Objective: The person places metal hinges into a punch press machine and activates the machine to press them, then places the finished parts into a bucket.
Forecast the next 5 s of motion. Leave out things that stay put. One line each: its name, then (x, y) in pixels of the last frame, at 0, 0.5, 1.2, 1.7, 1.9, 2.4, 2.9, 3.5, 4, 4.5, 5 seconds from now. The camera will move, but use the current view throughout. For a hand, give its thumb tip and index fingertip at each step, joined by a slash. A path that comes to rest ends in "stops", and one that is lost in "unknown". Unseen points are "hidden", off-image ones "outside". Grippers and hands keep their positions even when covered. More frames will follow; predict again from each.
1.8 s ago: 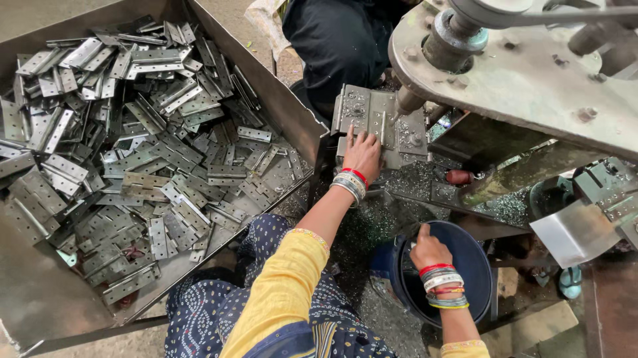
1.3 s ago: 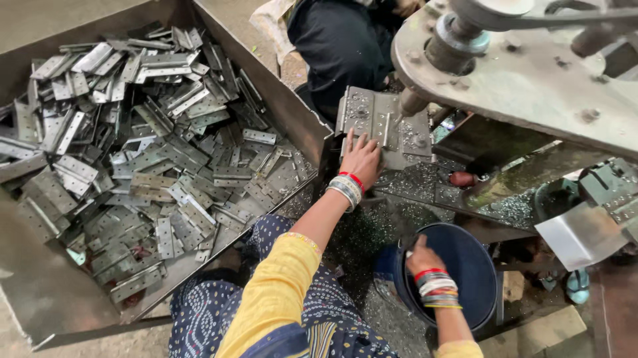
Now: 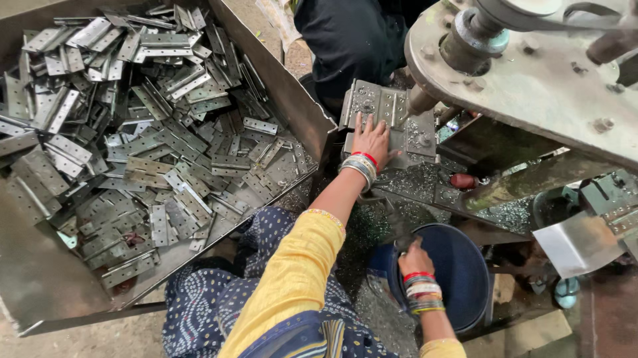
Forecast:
wrapped press lever handle: (401, 233) (400, 229) (399, 225) (405, 222) (405, 217) (408, 216) (410, 219) (435, 217) (435, 217) (430, 219) (415, 232)
steel butt hinge: (392, 111) (305, 147) (187, 196) (188, 196) (187, 193) (202, 197) stops
steel butt hinge: hidden hidden (149, 237) (149, 237) (149, 237) (149, 233) (158, 226) (360, 177) (410, 140) (406, 136) (404, 136)
left hand: (400, 153)/(387, 123) (335, 185)/(340, 171) (188, 208)/(164, 209) (195, 211)/(156, 215) (197, 211)/(157, 214) (198, 211)/(161, 215) (187, 208)/(177, 214) (349, 180)/(354, 181) (397, 178)/(394, 159) (394, 158)/(394, 148) (396, 153)/(395, 142)
right hand: (406, 257)/(422, 238) (400, 250)/(421, 232) (404, 249)/(423, 244) (405, 246)/(426, 239) (406, 242)/(427, 234) (410, 237)/(432, 230) (409, 238)/(433, 219) (373, 205)/(364, 182) (401, 170)/(406, 148) (428, 244)/(445, 233) (413, 258)/(430, 243)

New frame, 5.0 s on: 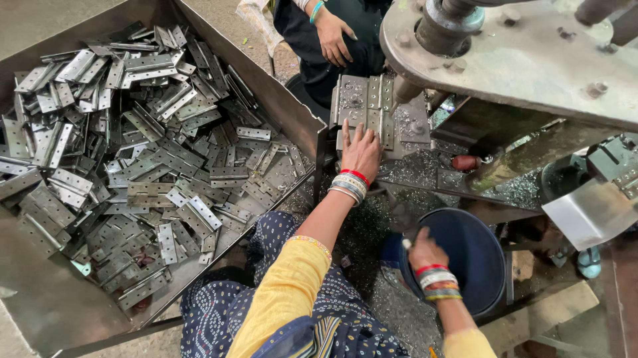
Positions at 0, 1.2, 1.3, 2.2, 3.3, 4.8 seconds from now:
wrapped press lever handle: (410, 223) (417, 204) (415, 205) (400, 231) (412, 205) (430, 207)
steel butt hinge: (380, 129) (378, 113) (376, 112) (372, 110) (371, 134) (380, 136)
left hand: (376, 147)/(375, 136) (389, 154)/(374, 124) (388, 152)/(373, 121) (384, 152)/(368, 126) (374, 167)/(374, 148) (348, 154)/(344, 153)
right hand: (412, 248)/(428, 231) (428, 232)/(437, 212) (428, 230)/(436, 211) (405, 244)/(417, 226) (412, 229)/(431, 208) (385, 165)/(378, 143)

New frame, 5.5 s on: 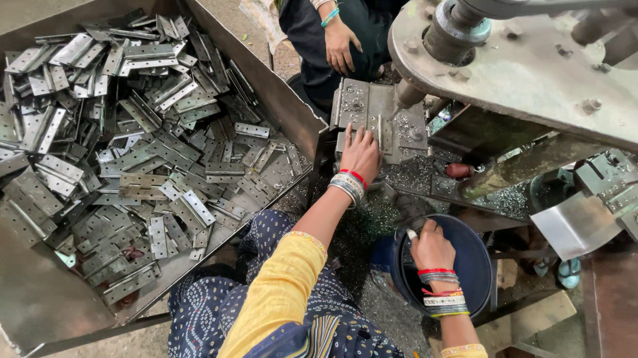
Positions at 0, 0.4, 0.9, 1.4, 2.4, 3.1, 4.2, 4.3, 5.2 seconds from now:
wrapped press lever handle: (413, 214) (411, 216) (409, 223) (404, 241) (396, 239) (394, 239) (402, 210) (404, 209) (396, 209)
steel butt hinge: (380, 136) (379, 133) (381, 131) (388, 128) (379, 114) (380, 109) (158, 233) (160, 231) (168, 218)
left hand: (381, 154)/(372, 143) (380, 153)/(372, 141) (380, 153)/(373, 136) (381, 154)/(379, 138) (389, 154)/(371, 127) (396, 147)/(375, 121) (148, 239)/(140, 238) (150, 238)/(143, 237) (158, 217)/(152, 214)
right hand: (415, 236)/(430, 227) (414, 240)/(428, 231) (414, 248)/(425, 234) (401, 257)/(413, 240) (389, 255)/(411, 237) (387, 257)/(413, 233) (400, 233)/(431, 214) (403, 234)/(431, 214) (389, 230)/(412, 199)

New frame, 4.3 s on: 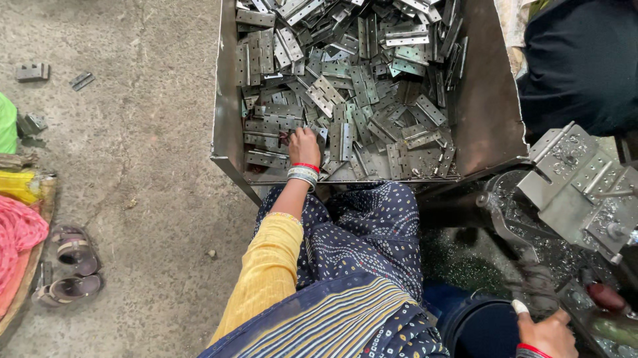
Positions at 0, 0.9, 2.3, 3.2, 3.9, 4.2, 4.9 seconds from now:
wrapped press lever handle: (539, 288) (549, 285) (578, 316) (560, 309) (553, 309) (505, 311) (561, 311)
steel butt hinge: (319, 138) (337, 133) hidden hidden hidden hidden hidden
steel butt hinge: hidden (317, 129) (616, 220) (621, 209) (630, 197) (626, 199) (630, 191)
left hand: (309, 138)/(307, 133) (332, 127)/(328, 122) (603, 240)/(604, 219) (592, 251)/(597, 211) (594, 246)/(610, 202) (600, 242)/(612, 198) (605, 243)/(616, 197)
right hand: (516, 307)/(566, 317) (519, 295)/(577, 291) (560, 329)/(587, 341) (550, 336)/(570, 334) (552, 335)/(571, 329) (492, 332)/(518, 326) (549, 338)/(576, 335)

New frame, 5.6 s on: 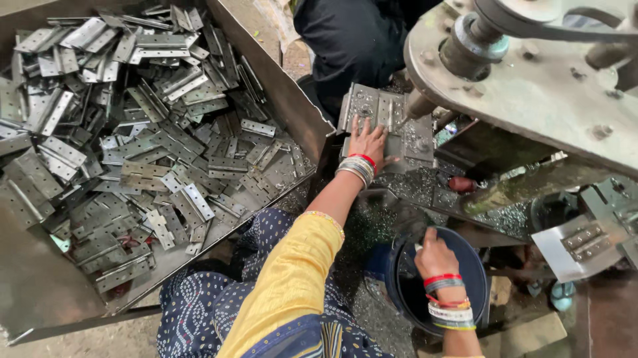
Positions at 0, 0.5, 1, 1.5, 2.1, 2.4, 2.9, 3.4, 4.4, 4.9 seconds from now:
wrapped press lever handle: (415, 223) (410, 233) (419, 228) (428, 224) (419, 213) (413, 226) (399, 238) (399, 242) (406, 242) (412, 230)
steel butt hinge: (390, 116) (390, 117) (399, 182) (426, 184) (387, 146) (388, 141) (389, 131) (393, 127) stops
left hand: (398, 159)/(386, 124) (400, 164)/(386, 129) (387, 203)/(397, 194) (396, 180)/(397, 170) (391, 166)/(384, 147) (388, 160)/(383, 141) (390, 155)/(384, 139) (390, 148)/(386, 133) (397, 166)/(384, 130) (403, 166)/(383, 135)
right hand: (424, 250)/(433, 233) (412, 257)/(428, 242) (415, 253)/(435, 229) (430, 202)/(433, 185) (417, 233)/(435, 211) (416, 246)/(430, 237) (401, 254)/(415, 240) (397, 261)/(416, 246) (397, 262)/(424, 243) (402, 252)/(432, 231)

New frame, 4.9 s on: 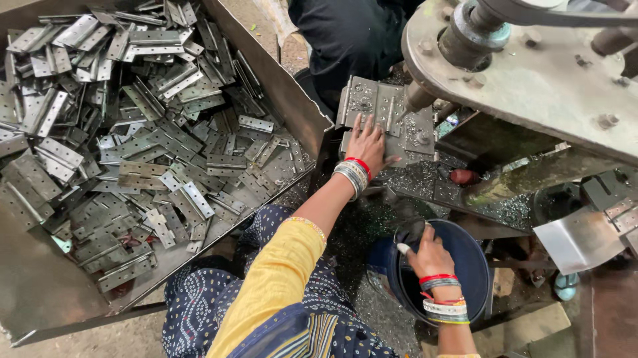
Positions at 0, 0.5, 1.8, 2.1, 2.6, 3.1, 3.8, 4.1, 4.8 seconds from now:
wrapped press lever handle: (411, 224) (411, 224) (396, 199) (395, 200) (383, 194) (418, 197) stops
left hand: (401, 160)/(380, 128) (399, 151)/(381, 117) (168, 296)/(165, 292) (171, 295)/(169, 292) (181, 301)/(179, 297) (210, 261)/(211, 251) (230, 275)/(232, 277) (227, 297)/(221, 293) (243, 293)/(244, 293)
right hand: (400, 246)/(431, 225) (402, 249)/(431, 225) (392, 227)/(419, 207) (385, 228)/(416, 201) (376, 222)/(399, 192) (318, 257)/(321, 232) (306, 237)/(308, 222) (294, 240)/(296, 222) (293, 231)/(290, 213)

